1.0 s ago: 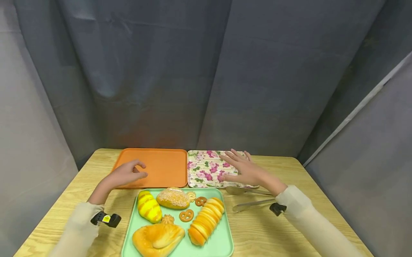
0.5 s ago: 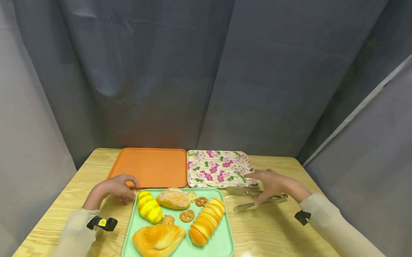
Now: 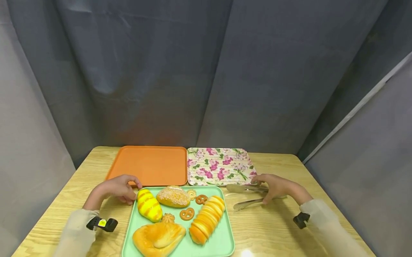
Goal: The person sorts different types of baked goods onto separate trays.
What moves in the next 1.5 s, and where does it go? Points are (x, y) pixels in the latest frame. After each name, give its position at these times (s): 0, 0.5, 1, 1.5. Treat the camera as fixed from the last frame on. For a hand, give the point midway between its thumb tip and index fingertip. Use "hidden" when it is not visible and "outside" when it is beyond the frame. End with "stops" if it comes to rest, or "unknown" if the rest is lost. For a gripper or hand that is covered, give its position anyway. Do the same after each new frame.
metal serving tongs: (255, 196) (254, 195) (252, 183) (223, 176)
right hand: (260, 192) (260, 195) (258, 186) (232, 175)

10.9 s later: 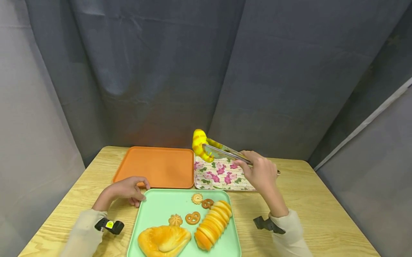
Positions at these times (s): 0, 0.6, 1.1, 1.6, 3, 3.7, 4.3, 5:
metal serving tongs: (236, 156) (258, 156) (260, 162) (261, 164) (254, 158) (242, 178) (236, 195) (234, 197)
yellow striped croissant: (202, 146) (227, 148) (233, 157) (234, 161) stops
right hand: (241, 157) (264, 156) (266, 161) (265, 164) (258, 161) (249, 176) (245, 193) (240, 193)

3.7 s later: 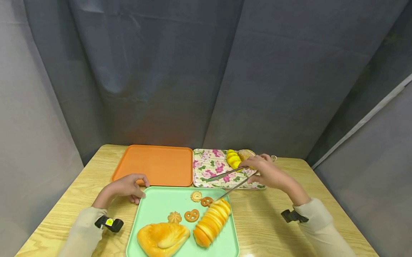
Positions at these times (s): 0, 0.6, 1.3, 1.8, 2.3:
metal serving tongs: (241, 176) (234, 193) (232, 195) (235, 192) (240, 172)
long ridged bread roll: (212, 223) (212, 223) (212, 223) (213, 217) (208, 187)
right hand: (248, 174) (243, 191) (239, 191) (244, 186) (248, 170)

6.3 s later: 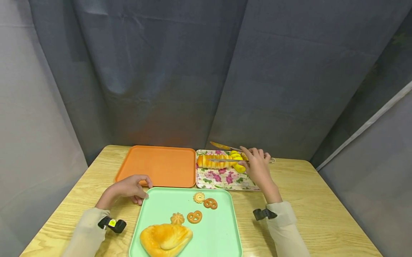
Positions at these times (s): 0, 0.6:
metal serving tongs: (238, 156) (212, 169)
right hand: (244, 154) (221, 167)

